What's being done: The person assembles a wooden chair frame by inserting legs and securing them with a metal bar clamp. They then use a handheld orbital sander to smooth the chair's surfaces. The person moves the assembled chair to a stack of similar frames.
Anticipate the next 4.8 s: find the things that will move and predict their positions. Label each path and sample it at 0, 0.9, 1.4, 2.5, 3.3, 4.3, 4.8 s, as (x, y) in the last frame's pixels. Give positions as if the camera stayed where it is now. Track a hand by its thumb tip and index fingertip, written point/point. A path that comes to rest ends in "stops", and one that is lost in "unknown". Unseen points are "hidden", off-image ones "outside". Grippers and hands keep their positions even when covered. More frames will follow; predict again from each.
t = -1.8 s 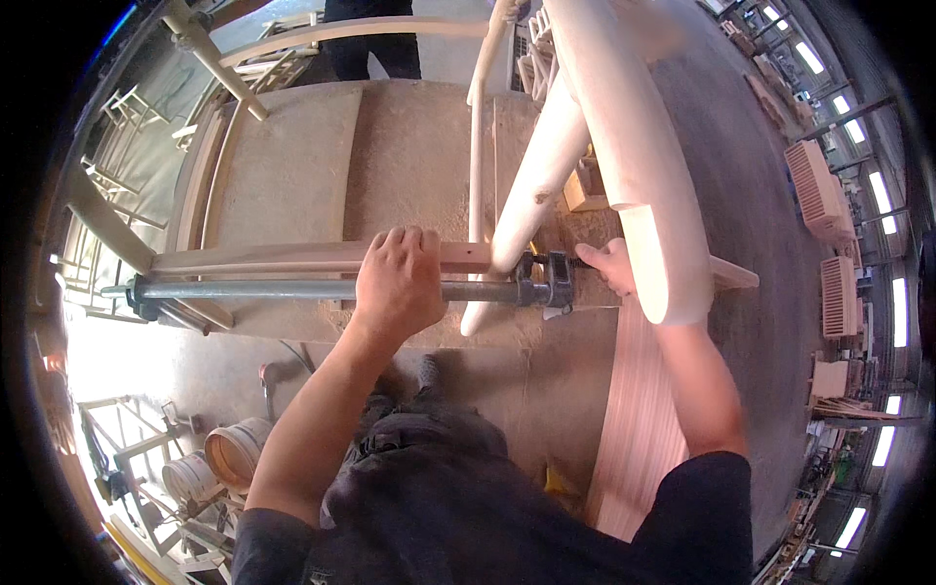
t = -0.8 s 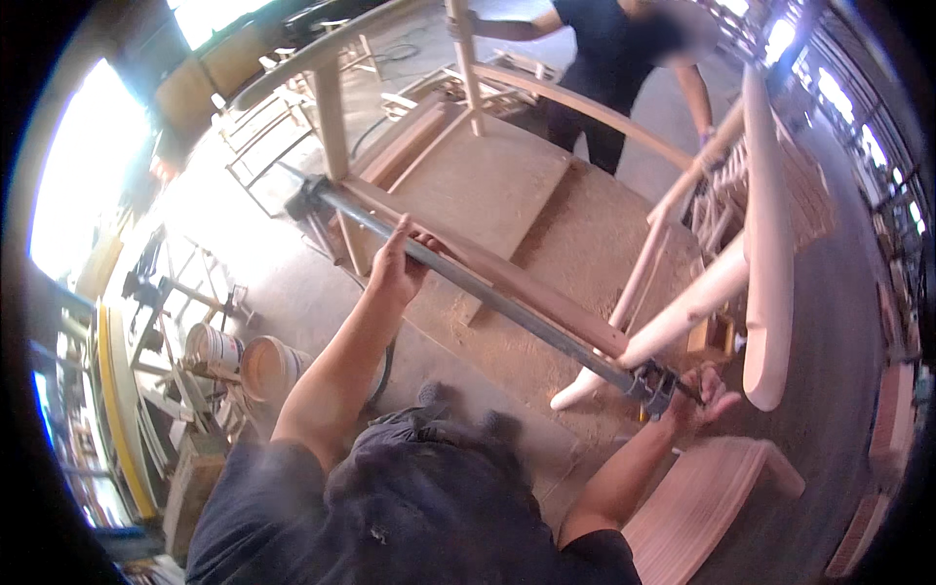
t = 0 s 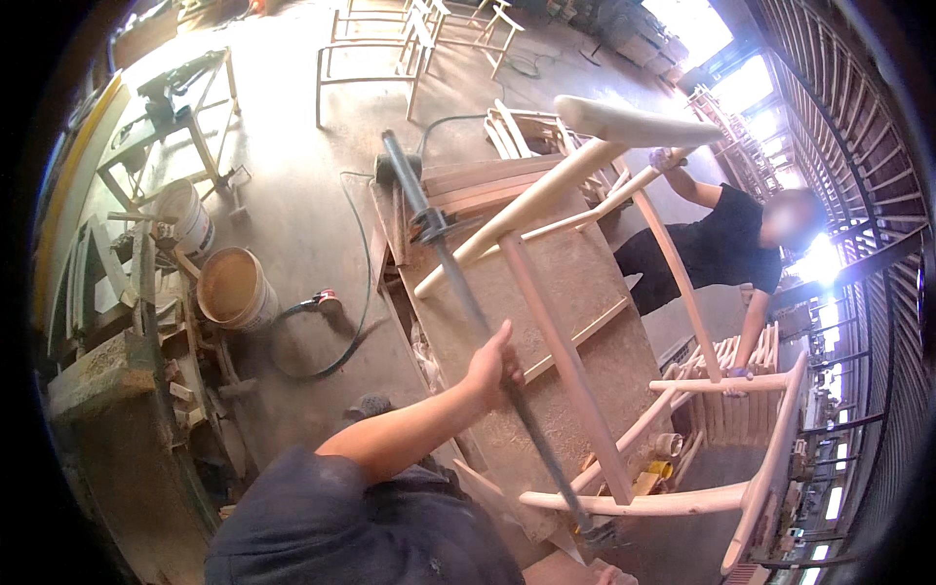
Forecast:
long metal bar clamp: (490, 344) (395, 337) (326, 387) (235, 294) (223, 294) (294, 341) (456, 576)
small yellow brush: hidden hidden hidden (531, 259) (543, 234) (568, 507) (598, 511)
left hand: (506, 327)/(504, 354) (427, 345)/(415, 373) (367, 382)/(352, 409) (275, 296)/(268, 317) (264, 295)/(253, 319) (338, 367)/(328, 392) (498, 557)/(460, 562)
right hand: (621, 549)/(638, 548) (490, 513)/(499, 509) (578, 511)/(588, 514) (513, 279)/(500, 281) (534, 239)/(524, 246) (548, 513)/(547, 515) (559, 504)/(565, 495)

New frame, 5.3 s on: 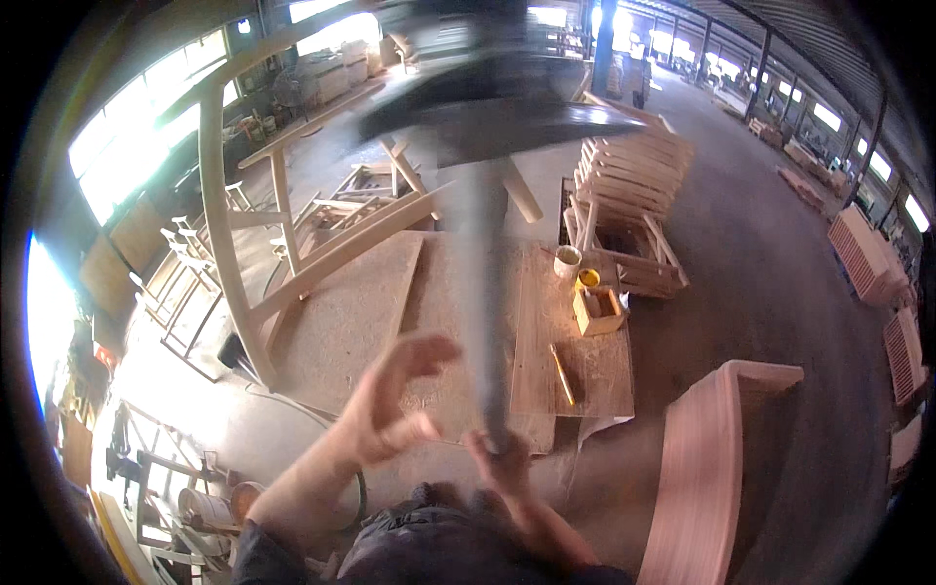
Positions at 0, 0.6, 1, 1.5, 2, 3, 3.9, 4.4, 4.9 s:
long metal bar clamp: (487, 322) (694, 454) (685, 481) (685, 452) (698, 435) outside (262, 391) (333, 444) (233, 379)
wooden chair frame: (344, 249) (299, 187) (307, 193) (274, 183) (307, 198) (357, 315) (350, 331) stops
left hand: (433, 430)/(426, 343) (359, 69)/(364, 83) (294, 98)/(296, 107) (177, 197)/(184, 198) (176, 293)/(179, 281) (244, 316)/(245, 314) (269, 408)/(301, 408) (234, 378)/(241, 402) (108, 361)/(150, 302)
right hand: (468, 438)/(475, 444) (598, 460)/(590, 483) (589, 473)/(582, 496) (604, 465)/(600, 488) (623, 451)/(618, 475) (503, 539)/(487, 559) (320, 445)/(334, 437) (541, 520)/(506, 493) (557, 449)/(547, 431)

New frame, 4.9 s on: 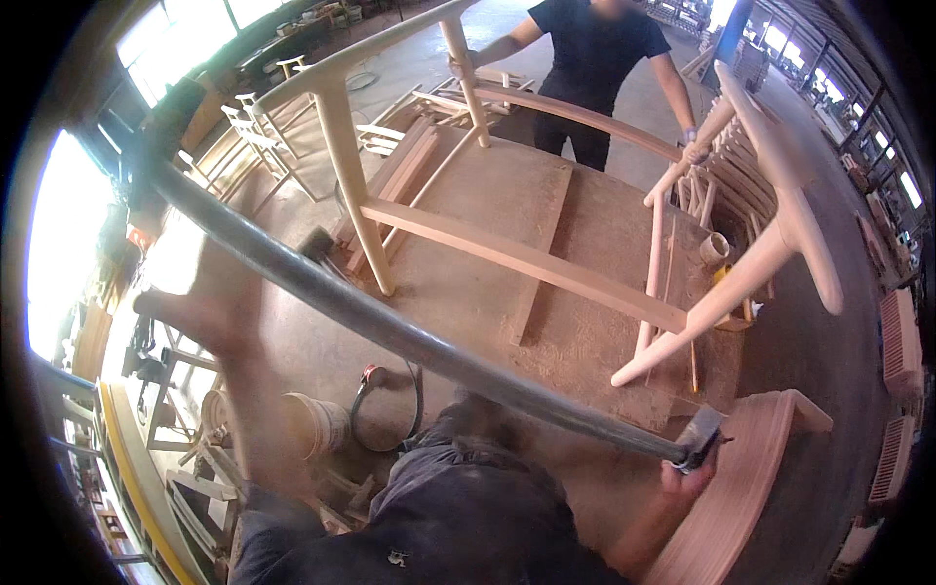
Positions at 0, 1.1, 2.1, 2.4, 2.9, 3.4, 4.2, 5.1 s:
long metal bar clamp: (417, 348) (509, 330) (503, 307) (488, 298) (536, 317) (552, 324) (554, 322) (567, 311)
left hand: (143, 321)/(236, 198) (283, 229)/(306, 222) (310, 228)/(327, 222) (339, 234)/(331, 228) (322, 224)/(334, 221) (316, 219)/(325, 217) (313, 221)/(322, 218) (637, 328)/(654, 293)
right hand: (718, 445)/(713, 427) (727, 378)/(719, 378) (734, 360)/(727, 356) (741, 356)/(733, 349) (730, 358)/(724, 352) (726, 352)/(725, 348) (753, 350)/(752, 349) (731, 336)/(724, 336)

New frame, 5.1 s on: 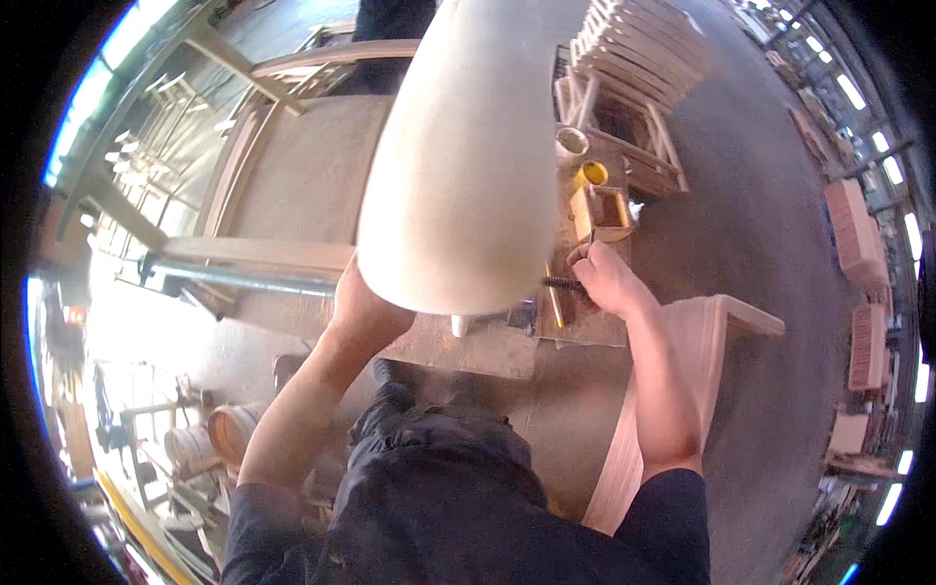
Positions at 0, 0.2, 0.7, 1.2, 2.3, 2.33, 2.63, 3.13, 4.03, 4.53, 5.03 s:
long metal bar clamp: (325, 287) (366, 287) (356, 268) (373, 264) (375, 289) (379, 290) (372, 265) (377, 238) (354, 275) (349, 275) (367, 290)
left hand: (419, 285)/(427, 238) (407, 285)/(417, 256) (416, 277)/(424, 255) (443, 272)/(441, 256) (440, 283)/(436, 264) (440, 282)/(436, 263) (448, 291)/(460, 266) (438, 286)/(436, 271) (407, 300)/(400, 255) (409, 291)/(398, 252) (425, 279)/(411, 254)
right hand: (585, 265)/(580, 264) (586, 259)/(582, 245) (568, 282)/(582, 264) (607, 270)/(605, 307) (599, 267)/(585, 274) (600, 258)/(586, 268) (615, 237)/(610, 243) (646, 252)/(661, 239) (571, 327)/(600, 283) (595, 297)/(579, 283) (619, 251)/(605, 270)

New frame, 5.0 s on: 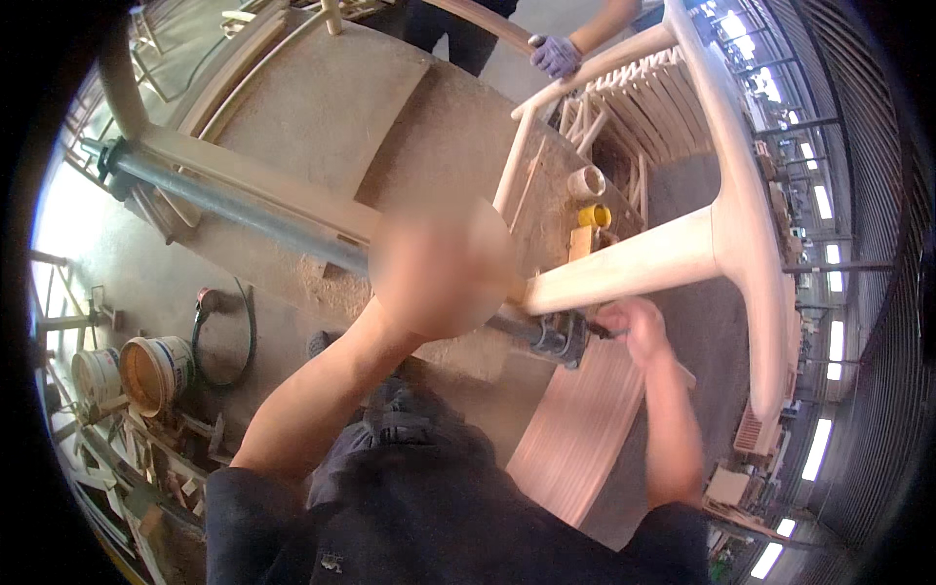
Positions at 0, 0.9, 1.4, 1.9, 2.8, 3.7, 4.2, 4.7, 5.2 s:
long metal bar clamp: (336, 252) (314, 205) (328, 230) (328, 230) (328, 230) (328, 230) (328, 230) (328, 230) (335, 254)
black rubber mallet with wooden handle: (129, 192) (129, 192) (129, 192) (130, 192) (127, 233) (535, 472) (514, 364) (594, 347) (599, 385)
left hand: (478, 287)/(475, 259) (481, 293)/(483, 257) (166, 250)/(152, 261) (164, 220)/(164, 226) (149, 323)/(152, 320) (378, 304)/(425, 225) (364, 263)/(380, 233) (357, 265)/(378, 222) (373, 268)/(394, 216)
right hand: (625, 303)/(605, 312) (612, 303)/(620, 293) (506, 399)/(498, 411) (294, 199)/(337, 191) (304, 194)/(350, 189) (506, 449)/(501, 457) (460, 364)/(462, 375) (556, 331)/(552, 336) (615, 306)/(591, 304)

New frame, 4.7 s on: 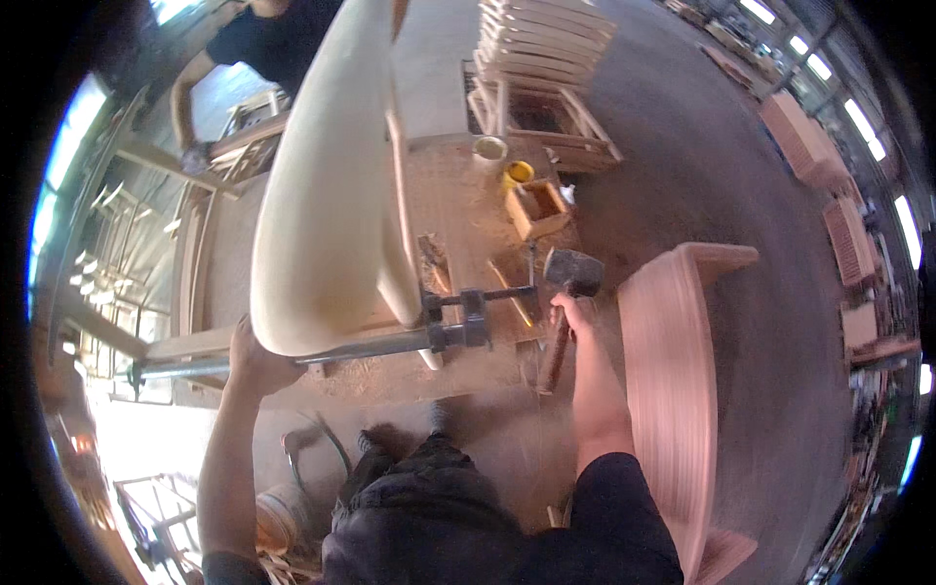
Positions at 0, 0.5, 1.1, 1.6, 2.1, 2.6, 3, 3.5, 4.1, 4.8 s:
long metal bar clamp: (322, 355) (334, 354) (330, 345) (319, 349) (320, 343) (322, 349) (313, 347) (312, 328) (330, 323) (333, 383)
black rubber mallet with wooden handle: (566, 295) (477, 351) stops
left hand: (301, 359)/(289, 324) (317, 354)/(300, 312) (369, 340)/(358, 312) (367, 343)/(353, 316) (362, 338)/(354, 313) (344, 353)/(331, 335) (334, 374)/(311, 366) (236, 338)/(250, 342) (230, 341)/(245, 347) (228, 377)/(245, 380)
right hand: (551, 300)/(552, 306) (542, 248)/(530, 260) (544, 199)/(532, 230) (594, 277)/(565, 315) (526, 268)/(562, 283) (534, 280)/(537, 281) (540, 305)/(527, 301) (546, 276)/(535, 266) (589, 304)/(567, 323) (534, 326)/(536, 328)

